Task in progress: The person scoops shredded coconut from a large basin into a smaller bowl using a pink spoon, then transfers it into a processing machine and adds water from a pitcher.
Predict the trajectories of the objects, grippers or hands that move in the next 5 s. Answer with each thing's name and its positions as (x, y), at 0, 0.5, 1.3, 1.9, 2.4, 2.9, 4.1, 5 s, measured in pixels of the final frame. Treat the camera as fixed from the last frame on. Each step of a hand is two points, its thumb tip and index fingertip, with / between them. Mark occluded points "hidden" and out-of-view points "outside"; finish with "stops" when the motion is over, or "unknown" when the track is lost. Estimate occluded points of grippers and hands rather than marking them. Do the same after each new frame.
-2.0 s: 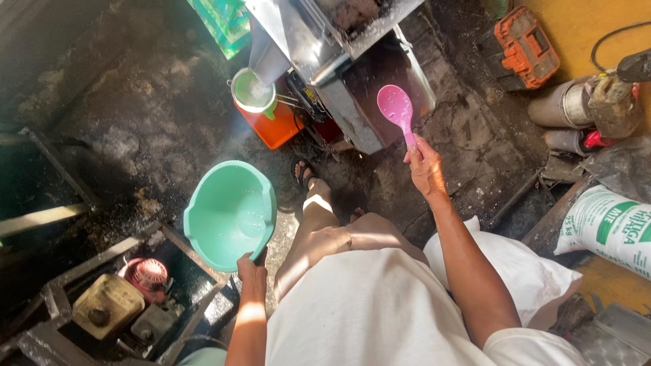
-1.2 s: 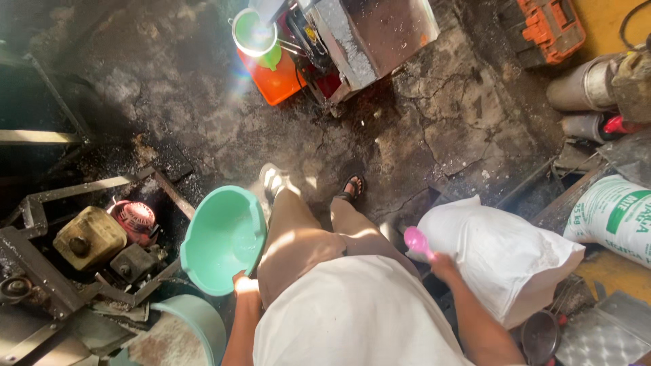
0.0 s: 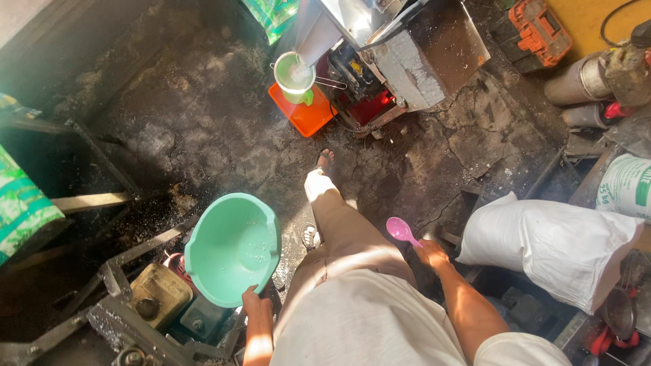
mint green plastic basin, nearly empty: (233, 250) (201, 205) (177, 45) (181, 27) (169, 80) (127, 77) (229, 38) (190, 63)
pink plastic spoon: (404, 233) (369, 113) (367, 173) (339, 173) (395, 85) outside outside outside
left hand: (256, 287)/(251, 296) (230, 242)/(231, 248) (176, 98)/(167, 105) (171, 70)/(151, 81) (153, 119)/(136, 126) (113, 130)/(116, 134) (220, 92)/(213, 92) (200, 110)/(191, 117)
right hand: (410, 244)/(414, 253) (378, 126)/(384, 135) (360, 179)/(359, 187) (330, 181)/(328, 191) (387, 109)/(392, 106) outside outside outside

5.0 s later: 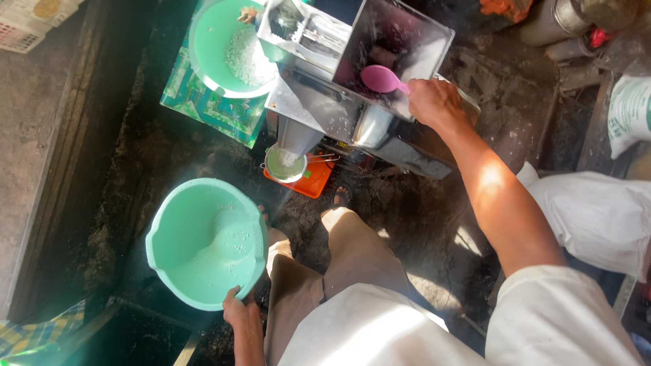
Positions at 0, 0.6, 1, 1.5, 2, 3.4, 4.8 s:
mint green plastic basin, nearly empty: (206, 244) (201, 243) (177, 243) (174, 221) (162, 265) (187, 282) (183, 282)
pink plastic spoon: (388, 81) (437, 60) (394, 212) (358, 265) (375, 275) (365, 270) (389, 209)
left hand: (239, 287)/(232, 291) (230, 287)/(223, 294) (196, 291)/(187, 303) (188, 274)/(171, 290) (193, 303)/(185, 328) (206, 324)/(196, 339) (202, 329)/(193, 340)
right hand: (420, 95)/(418, 98) (453, 102)/(448, 100) (390, 241)/(386, 232) (360, 290)/(360, 282) (382, 297)/(379, 291) (371, 292)/(367, 286) (393, 241)/(391, 241)

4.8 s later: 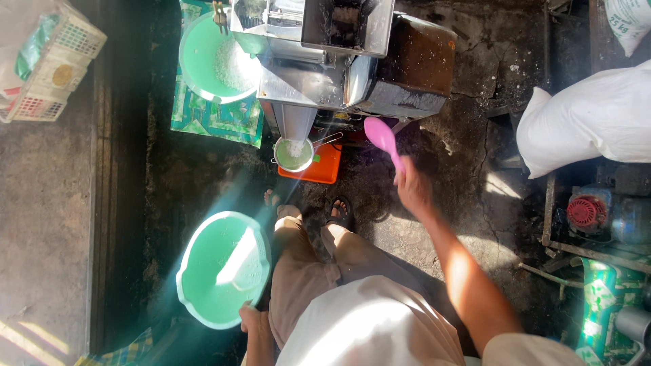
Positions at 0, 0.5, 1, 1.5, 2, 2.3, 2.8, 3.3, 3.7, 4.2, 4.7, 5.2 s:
mint green plastic basin, nearly empty: (224, 269) (205, 254) (185, 239) (210, 252) (219, 288) (224, 298) (198, 280) (205, 299) (176, 299) (87, 287) (85, 207) (129, 92)
pink plastic spoon: (386, 141) (354, 3) outside (365, 171) (355, 182) (352, 195) (335, 191) (353, 204) (352, 208) (277, 193) (245, 149) (253, 67)
right hand: (399, 170)/(397, 172) (377, 24)/(371, 5) (400, 8)/(401, 8) (377, 196)/(373, 191) (373, 203)/(369, 195) (368, 213)/(363, 208) (353, 210)/(349, 201) (365, 218)/(366, 215) (360, 226)/(361, 232) (276, 214)/(281, 206) (245, 172)/(248, 167) (248, 78)/(248, 78)

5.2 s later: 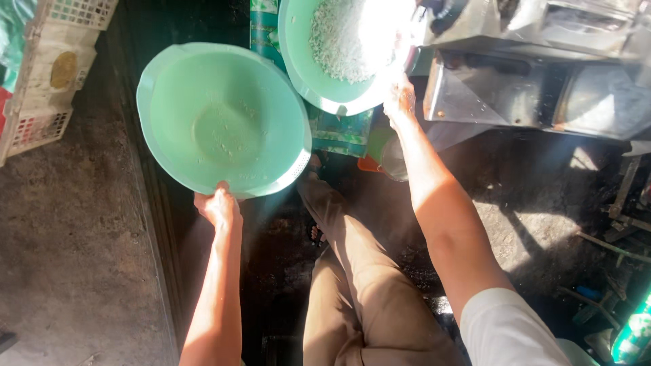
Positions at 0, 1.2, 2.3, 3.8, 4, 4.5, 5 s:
mint green plastic basin, nearly empty: (224, 120) (215, 79) (345, 32) (314, 24) (314, 24) (314, 24) hidden
mint green basin of shredded coconut: (349, 43) (352, 32) (335, 157) outside outside outside outside
pink plastic spoon: (404, 56) (372, 77) (369, 197) outside outside outside outside
left hand: (233, 185)/(216, 179) (206, 142)/(194, 136) (304, 68)/(297, 54) outside outside outside outside
right hand: (395, 74)/(387, 71) (377, 89)/(385, 101) (382, 211)/(381, 237) outside outside outside outside

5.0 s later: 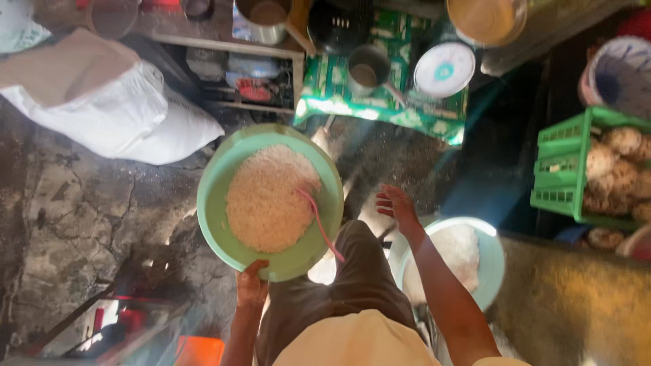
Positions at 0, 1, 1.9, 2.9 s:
mint green basin of shredded coconut: (270, 202) (315, 162) (256, 125) (238, 60)
pink plastic spoon: (317, 220) (358, 156) (302, 118) (310, 55)
metal saucepan with long handle: (264, 17) (264, 17) (274, 12) (261, 35)
left hand: (270, 263)/(255, 247) (344, 202)/(325, 201) (286, 167)/(271, 169) (275, 104)/(253, 105)
right hand: (388, 188)/(383, 188) (383, 80)/(384, 96) (282, 19)/(290, 43) (292, 37)/(309, 45)

